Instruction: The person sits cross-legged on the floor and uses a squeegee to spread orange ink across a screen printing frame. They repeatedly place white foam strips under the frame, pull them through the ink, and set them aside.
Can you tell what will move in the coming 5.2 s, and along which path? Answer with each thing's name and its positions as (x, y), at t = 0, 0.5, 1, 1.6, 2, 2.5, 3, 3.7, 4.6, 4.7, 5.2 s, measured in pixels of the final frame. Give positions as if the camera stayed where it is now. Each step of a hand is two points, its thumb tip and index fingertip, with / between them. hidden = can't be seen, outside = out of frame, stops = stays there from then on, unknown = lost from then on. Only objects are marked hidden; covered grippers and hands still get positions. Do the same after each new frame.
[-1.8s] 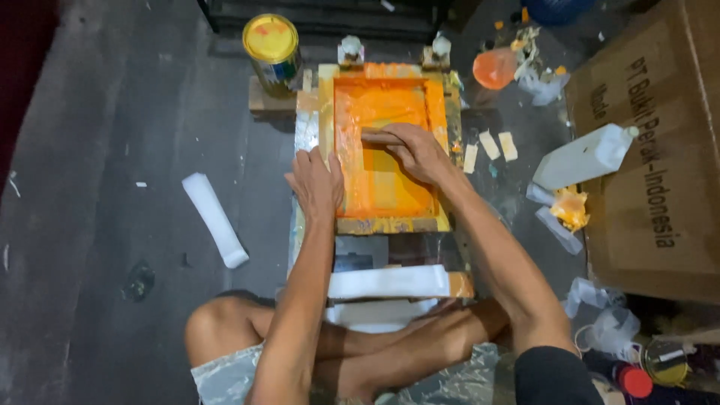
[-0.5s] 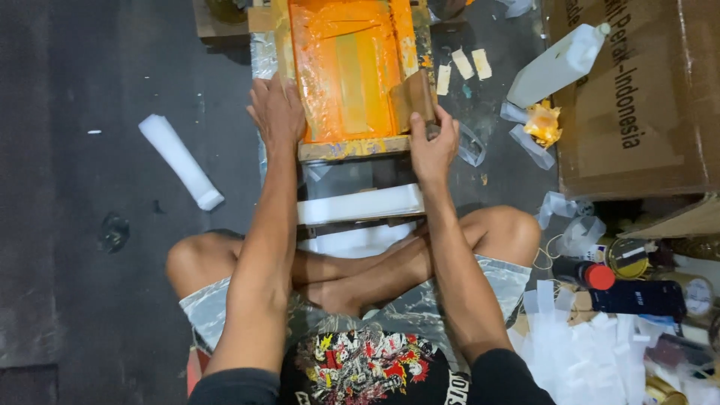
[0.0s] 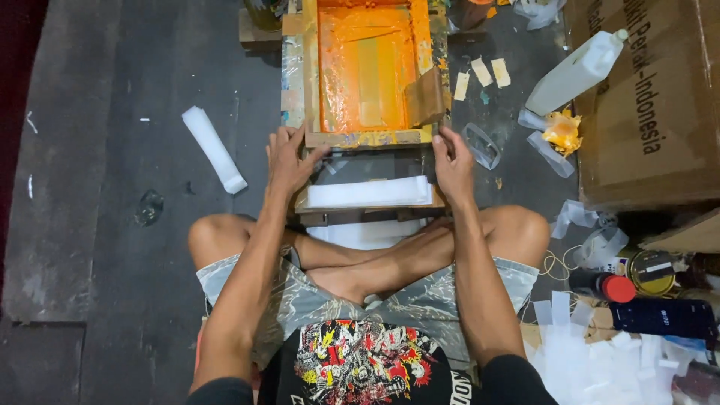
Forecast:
screen printing frame with orange ink: (368, 65) (369, 55) (367, 12) (366, 14) (367, 39) (364, 72) (359, 109) stops
thin white foam strip: hidden hidden (368, 95) (366, 102) (362, 154) (374, 147) (296, 136) (193, 140) (209, 139) (207, 137) (178, 128)
left hand: (328, 145)/(309, 121) (318, 127)/(299, 103) (296, 35)/(279, 14) (292, 21)/(285, 15) (307, 61)/(292, 71) (326, 138)/(305, 120) (285, 145)/(311, 144) (204, 135)/(205, 153) (225, 153)/(236, 163) (224, 153)/(234, 164) (214, 141)/(209, 131)
right hand: (437, 137)/(443, 126) (467, 128)/(462, 115) (372, 161)/(376, 151) (366, 154)/(379, 149) (408, 154)/(394, 153) (431, 147)/(430, 144) (356, 154)/(353, 146) (225, 153)/(229, 157) (234, 161)/(228, 158) (237, 161)/(231, 158) (274, 140)/(269, 130)

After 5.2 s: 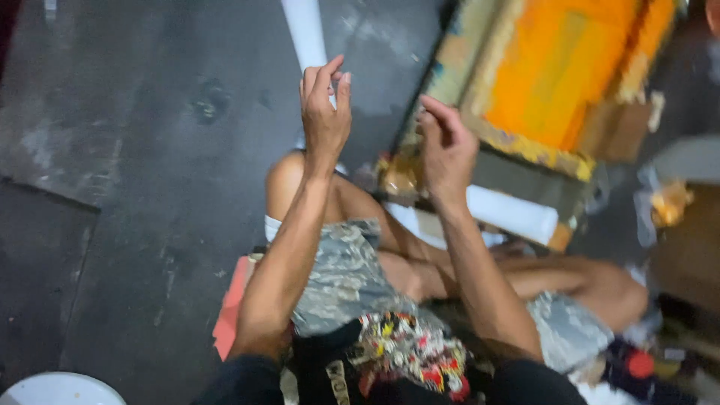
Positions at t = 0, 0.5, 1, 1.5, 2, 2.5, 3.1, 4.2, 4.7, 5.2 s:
thin white foam strip: hidden hidden (485, 201) (522, 202) (515, 187) (552, 187) (508, 177) (520, 174) stops
left hand: (345, 77)/(341, 60) (452, 199)/(460, 180) (478, 182)/(475, 185) (509, 163)/(504, 161) (467, 167)/(456, 165) (487, 191)/(515, 187) (452, 201)/(478, 193) (492, 220)/(507, 200) (487, 222)/(511, 198) (501, 226)/(527, 213)
right hand: (427, 116)/(426, 99) (497, 205)/(508, 194) (502, 202)/(509, 194) (561, 225)/(556, 215) (577, 206)/(569, 193) (612, 211)/(613, 187) (563, 195)/(564, 178) (570, 203)/(567, 189) (580, 206)/(577, 192) (579, 206)/(575, 192)

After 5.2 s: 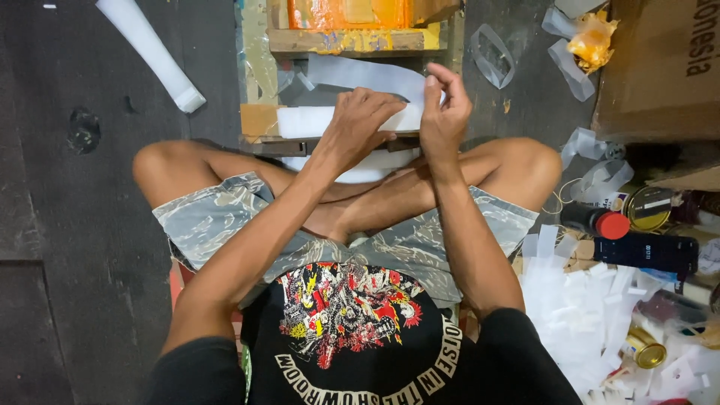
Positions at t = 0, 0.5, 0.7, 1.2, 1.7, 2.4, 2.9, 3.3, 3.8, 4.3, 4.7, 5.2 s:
screen printing frame with orange ink: (353, 18) (353, 18) (353, 18) (353, 18) outside outside outside outside outside outside outside outside
thin white foam strip: (369, 74) (364, 72) (376, 74) (379, 77) (391, 87) outside outside stops
left hand: (392, 136)/(402, 111) (390, 134)/(403, 107) (390, 136)/(401, 107) (372, 135)/(380, 109) (304, 68)/(275, 41) outside outside outside outside outside outside outside
right hand: (435, 78)/(430, 66) (430, 79)/(425, 68) (448, 74)/(443, 63) (448, 76)/(444, 63) (453, 75)/(450, 63) (375, 71)/(362, 58) (344, 60)/(357, 31) (350, 58)/(359, 33) stops

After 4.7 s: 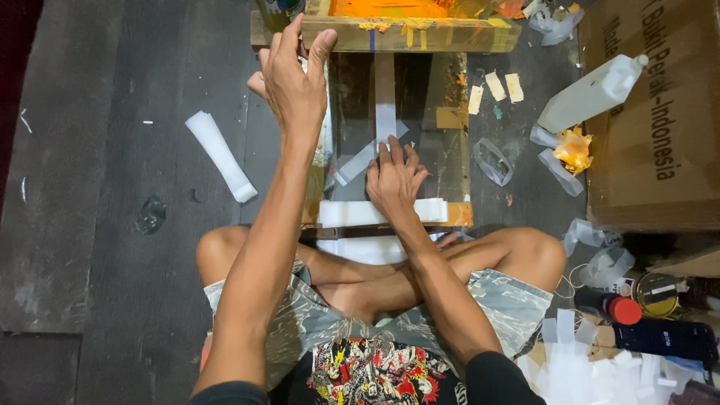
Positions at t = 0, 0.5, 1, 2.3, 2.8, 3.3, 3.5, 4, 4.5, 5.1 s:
wooden squeegee: (479, 6) (479, 6) (479, 6) (422, 76) (384, 62) (391, 132) (400, 113) (386, 48) (395, 123) (393, 55)
screen printing frame with orange ink: (405, 19) (404, 20) (393, 76) (386, 81) (390, 80) (391, 94) (386, 84) stops
thin white foam strip: (386, 99) (387, 99) (387, 140) hidden hidden hidden hidden hidden hidden hidden
left hand: (329, 36)/(304, 16) (330, 37)/(307, 17) (339, 119)/(323, 103) (337, 82)/(323, 81) (335, 82)/(322, 83) (333, 86)/(323, 76) (335, 91)/(342, 60) (358, 66)/(366, 54) (363, 137)/(370, 135) (358, 66)/(371, 54)
right hand: (376, 165)/(380, 147) (377, 165)/(381, 145) (388, 177)/(388, 162) (416, 94)/(427, 86) (393, 78)/(381, 69) (402, 148)/(393, 126) (406, 129)/(404, 114) (395, 60)/(389, 50) (398, 138)/(399, 130) (407, 62)/(397, 55)

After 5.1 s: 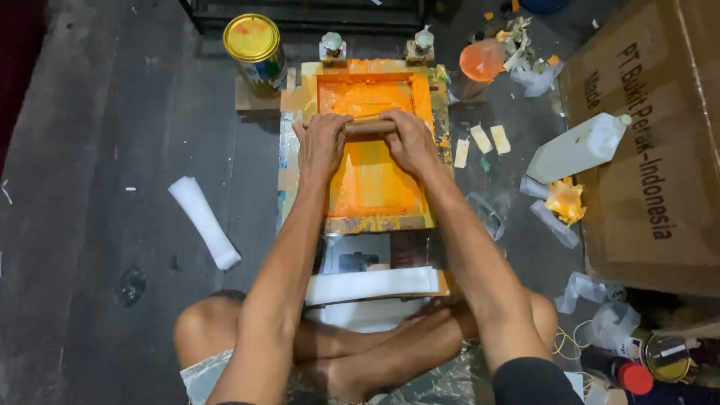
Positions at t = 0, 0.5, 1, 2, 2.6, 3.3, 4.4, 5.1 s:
wooden squeegee: (370, 128) (375, 191) (371, 151) (377, 195) (367, 129) (377, 188) (375, 197) (368, 124)
left hand: (340, 131)/(352, 120) (346, 192)/(357, 185) (343, 158)/(354, 143) (347, 196)/(347, 193) (338, 133)/(348, 125) (350, 192)/(351, 185) (349, 202)/(350, 199) (338, 127)/(348, 118)
right hand: (387, 128)/(376, 123) (384, 196)/(384, 185) (391, 150)/(382, 141) (386, 198)/(385, 196) (387, 131)/(377, 126) (391, 191)/(385, 190) (384, 201)/(386, 197) (388, 125)/(379, 118)

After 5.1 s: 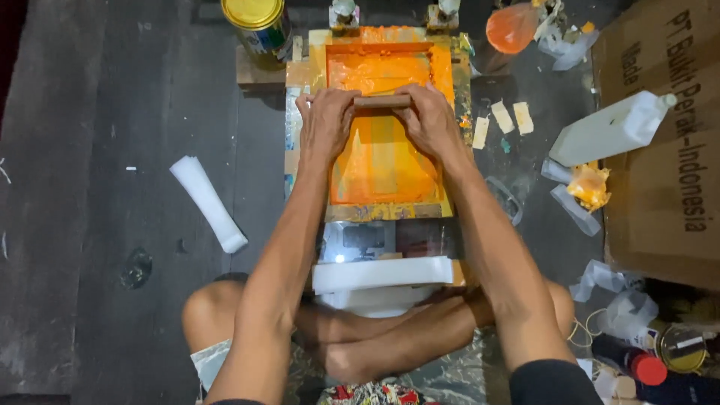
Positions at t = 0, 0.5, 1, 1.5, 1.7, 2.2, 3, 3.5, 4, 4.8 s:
wooden squeegee: (381, 102) (388, 185) (383, 106) (382, 148) (386, 178) (449, 154) (446, 158) stops
screen printing frame with orange ink: (380, 124) (380, 124) (380, 124) (380, 124) (380, 124) (385, 149) (380, 143) (377, 159) (381, 129) (381, 105)
left hand: (349, 106)/(360, 96) (355, 188)/(367, 181) (353, 113)/(360, 100) (346, 150)/(361, 142) (354, 186)/(361, 181) (354, 177)/(317, 154) (333, 197)/(307, 166) (347, 216)/(308, 168) (344, 214)/(306, 172) (324, 170)/(296, 130)
right hand: (404, 105)/(394, 97) (402, 189)/(402, 183) (400, 107)/(393, 102) (395, 151)/(395, 144) (402, 186)/(407, 180) (448, 168)/(453, 180) (437, 179)/(462, 177) (440, 190)/(450, 180) (440, 196)/(454, 184) (441, 198)/(436, 187)

